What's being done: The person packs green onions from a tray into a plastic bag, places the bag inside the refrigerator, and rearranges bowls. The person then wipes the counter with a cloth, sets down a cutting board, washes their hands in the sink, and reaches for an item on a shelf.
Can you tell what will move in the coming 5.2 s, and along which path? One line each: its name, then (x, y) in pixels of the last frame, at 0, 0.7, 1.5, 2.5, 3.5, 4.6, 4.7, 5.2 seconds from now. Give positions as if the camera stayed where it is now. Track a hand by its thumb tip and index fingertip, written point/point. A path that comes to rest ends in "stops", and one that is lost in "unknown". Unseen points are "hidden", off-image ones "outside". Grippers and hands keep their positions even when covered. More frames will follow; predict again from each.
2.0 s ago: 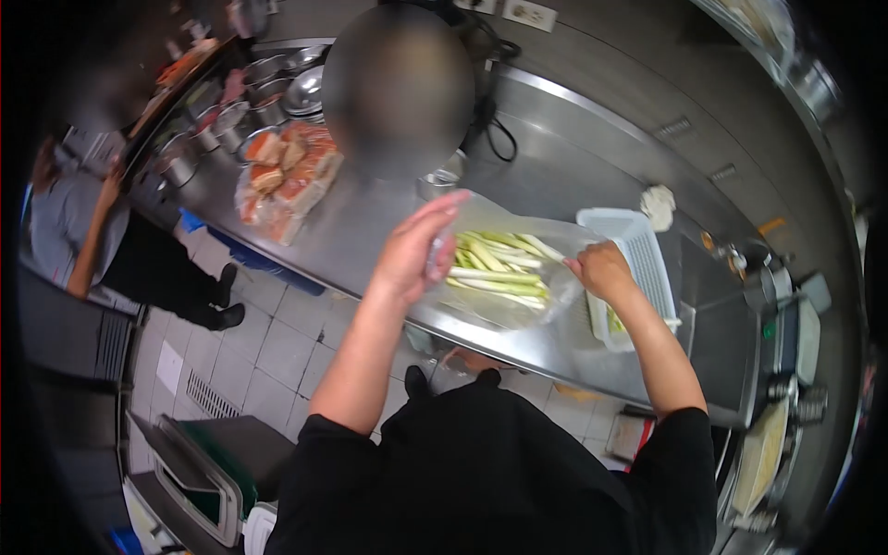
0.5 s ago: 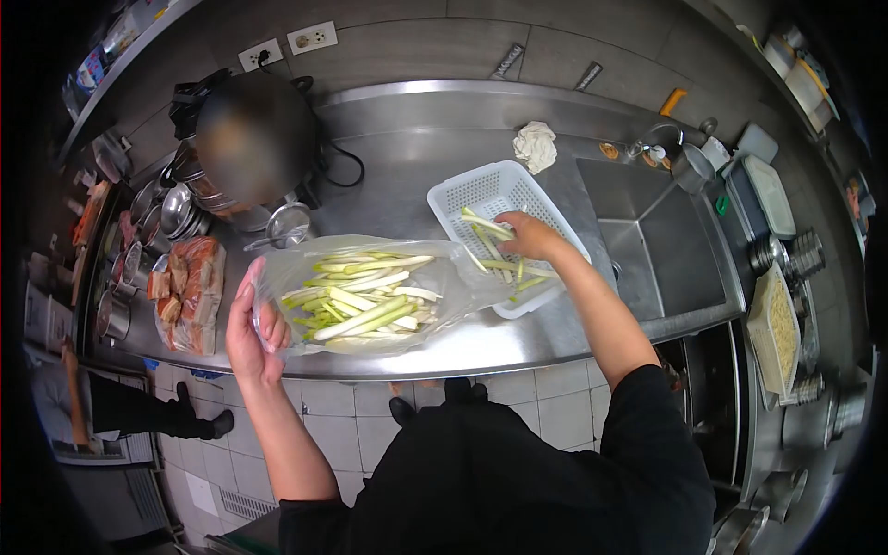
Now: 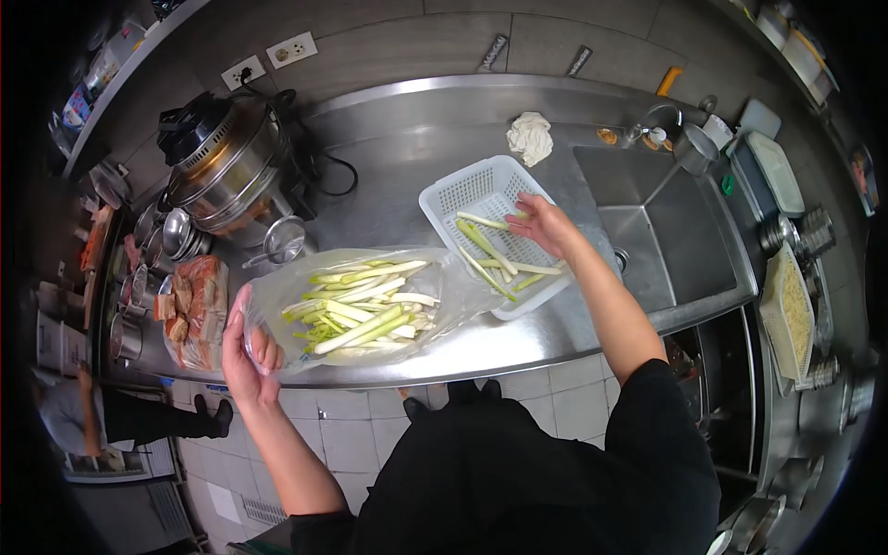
clear plastic bag of green onions: (358, 308) (333, 313) (347, 312) (305, 327) (224, 370) (218, 541) (242, 535) (255, 528)
handful of green onion stalks: (494, 255) (488, 247) (519, 167) (319, 264) hidden hidden hidden hidden
left hand: (235, 317)/(249, 287) (228, 319)/(240, 291) (232, 318)/(248, 289) (220, 310)/(238, 277) (149, 364)/(159, 339) (184, 549)/(178, 530) (211, 541)/(212, 529) (238, 538)/(242, 532)
right hand: (523, 195)/(519, 196) (492, 265)/(490, 221) (509, 166)/(506, 166) (318, 315)/(302, 278) (372, 324)/(342, 329) (181, 474)/(159, 448) (199, 487)/(188, 473) (232, 513)/(223, 496)

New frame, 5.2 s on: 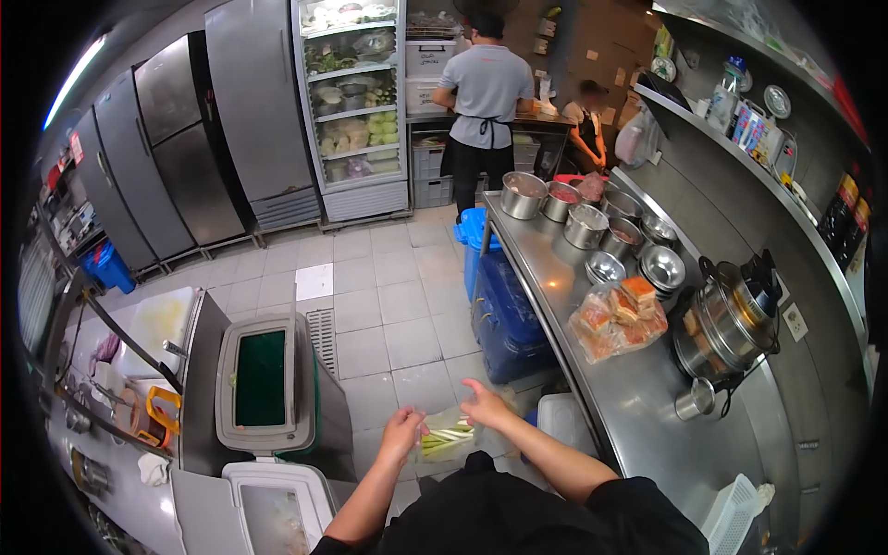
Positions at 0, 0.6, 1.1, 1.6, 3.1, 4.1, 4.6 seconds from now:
clear plastic bag of green onions: (445, 436) (425, 366) (422, 299) (394, 231) (370, 194) (384, 195) (371, 187)
left hand: (421, 413)/(420, 410) (391, 345)/(392, 349) (417, 274)/(417, 281) (379, 226)/(379, 229) (371, 181)/(372, 183) (386, 182)/(379, 188) (330, 179)/(330, 189)
right hand: (460, 407)/(464, 384) (452, 343)/(452, 350) (409, 293)/(406, 292) (400, 212)/(399, 214) (375, 168)/(378, 168) (389, 178)/(385, 193) (392, 178)/(396, 184)

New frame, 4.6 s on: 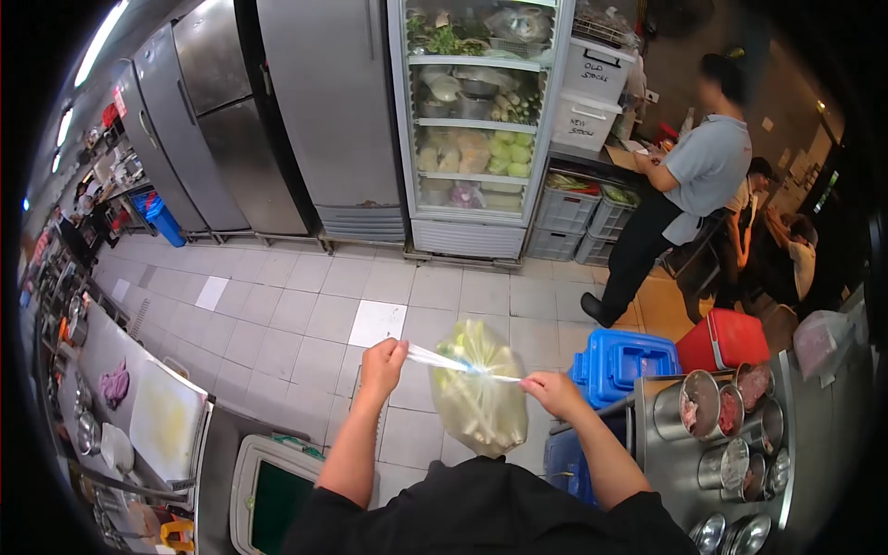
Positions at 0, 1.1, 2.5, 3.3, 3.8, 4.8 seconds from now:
clear plastic bag of green onions: (479, 390) (409, 266) (382, 179) (394, 173) (388, 163) (340, 184)
glass refrigerator door: (476, 104) (476, 104) (476, 104) (476, 104) (476, 104) (424, 61)
left hand: (403, 342)/(400, 359) (403, 223)/(403, 227) (380, 165)/(382, 163) (392, 172)/(395, 173) (379, 170)/(390, 166) (338, 185)/(339, 181)
right hand: (522, 385)/(526, 387) (403, 246)/(404, 252) (389, 174)/(390, 177) (397, 167)/(393, 175) (389, 150)/(388, 160) (390, 125)/(394, 121)

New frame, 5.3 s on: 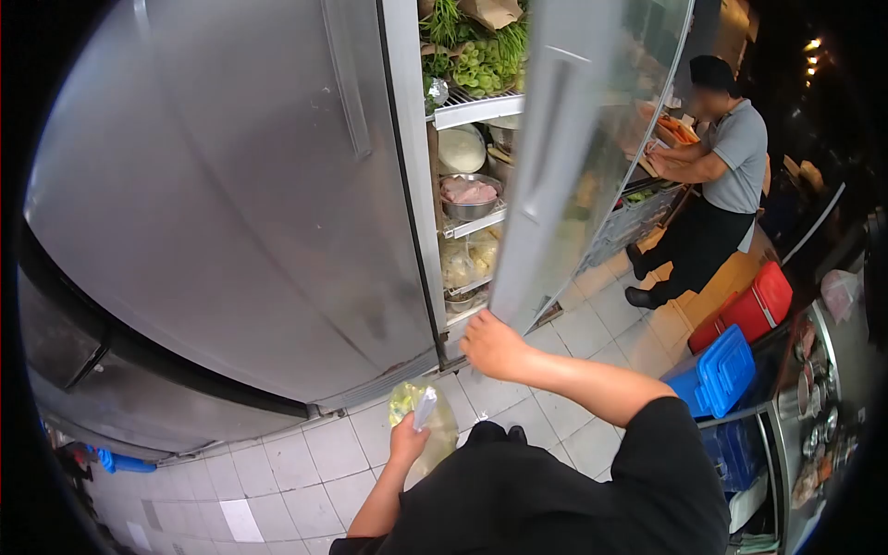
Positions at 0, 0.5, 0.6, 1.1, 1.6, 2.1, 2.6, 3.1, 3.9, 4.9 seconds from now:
clear plastic bag of green onions: (423, 423) (479, 400) (488, 391) (538, 367) (591, 300) (608, 157) (561, 125) (576, 122) stops
glass refrigerator door: (590, 153) (710, 220) (722, 227) (717, 232) (686, 239) stops
steel bowl of raw chicken: (469, 196) (469, 196) (469, 196) (469, 196) (469, 196) (469, 196) (469, 196) (469, 196) (467, 201) (512, 219)
small white plastic container: hidden hidden hidden hidden hidden (464, 121) (464, 121) hidden hidden (444, 135)
left hand: (426, 428)/(419, 418) (480, 396)/(475, 384) (491, 386)/(487, 374) (543, 361)/(540, 349) (606, 298)/(610, 294) (633, 181)/(644, 172) (593, 185)/(595, 163) (601, 191)/(596, 169) (441, 147)/(427, 157) (443, 146)/(422, 155)
right hand: (474, 351)/(477, 344) (555, 405)/(557, 396) (573, 418)/(571, 408) (652, 408)/(652, 387) (635, 316)/(618, 318) (622, 191)/(607, 185) (580, 125)/(578, 128) (579, 117)/(582, 115) (494, 187)/(495, 194) (548, 195)/(551, 204)

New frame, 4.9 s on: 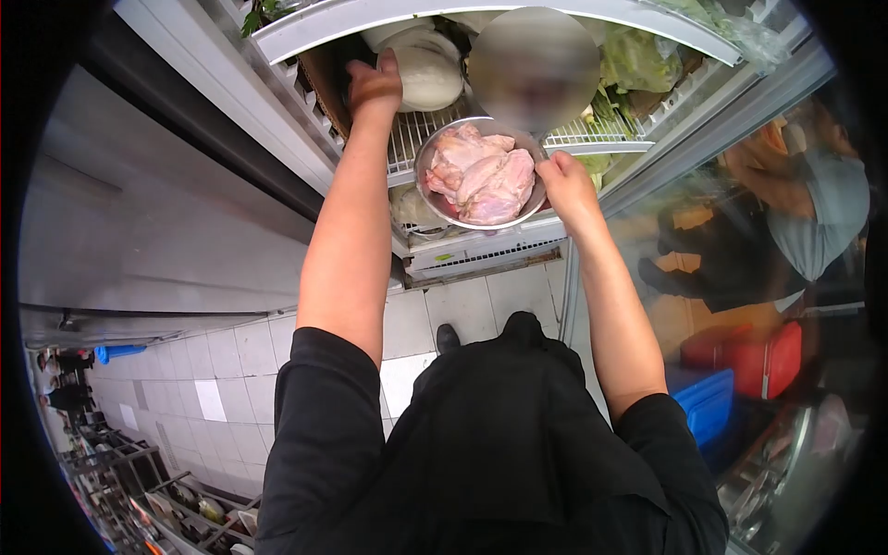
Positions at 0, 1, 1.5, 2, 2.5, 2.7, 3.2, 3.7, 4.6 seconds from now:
glass refrigerator door: (742, 298) (742, 298) (742, 298) (742, 298) (742, 298) (742, 298) (742, 298) (729, 331) (593, 255)
steel bowl of raw chicken: (481, 173) (499, 196) (510, 212) (513, 221) (515, 218) (515, 213) (416, 86) (394, 78) hidden
round lidded plastic tub with white contents: (426, 72) (422, 111) (422, 111) (422, 111) (422, 111) (422, 111) (422, 111) (422, 111) hidden
small white plastic container: (393, 33) (396, 44) (402, 52) (403, 33) (403, 26) (397, 29) hidden hidden hidden
left hand: (386, 51)/(363, 61) (384, 56)/(337, 70) (409, 46)/(360, 39) (401, 27)/(373, 13) (406, 31)/(375, 4) (400, 29)/(352, 14) (395, 261)/(408, 248) (480, 348)/(471, 343) (462, 413)/(471, 402)
right hand: (541, 161)/(543, 175) (550, 183)/(558, 196) (556, 200)/(566, 214) (557, 206)/(567, 219) (560, 196)/(572, 207) (566, 184)/(574, 196) (459, 86)/(454, 97) (536, 394)/(537, 408) (490, 479)/(494, 471)

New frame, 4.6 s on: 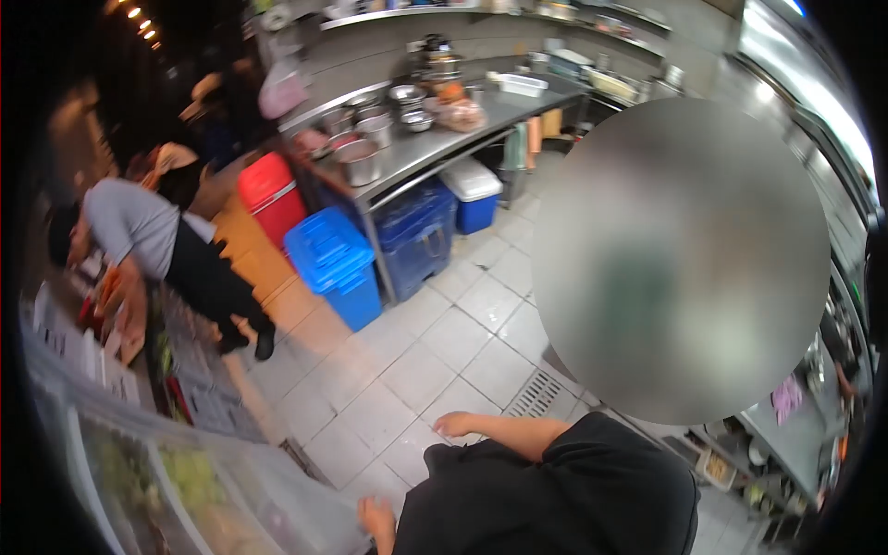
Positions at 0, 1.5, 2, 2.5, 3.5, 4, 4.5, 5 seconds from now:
white perforated plastic basket: (520, 85) (520, 85) (520, 85) (520, 85) (544, 96) (561, 94) (574, 52) (574, 53)
left hand: (385, 501)/(374, 497) (420, 309)/(413, 313) (537, 158)/(534, 161) (541, 131)/(540, 134) (536, 80)/(534, 82) (551, 69)/(550, 71) (556, 75)/(554, 78) (572, 78)/(572, 82)
right hand: (440, 434)/(435, 432) (546, 210)/(542, 212) (605, 149)/(604, 150) (596, 118)/(594, 120) (603, 112)/(601, 114) (585, 83)/(582, 85) (590, 53)/(588, 56) (567, 84)/(566, 86)

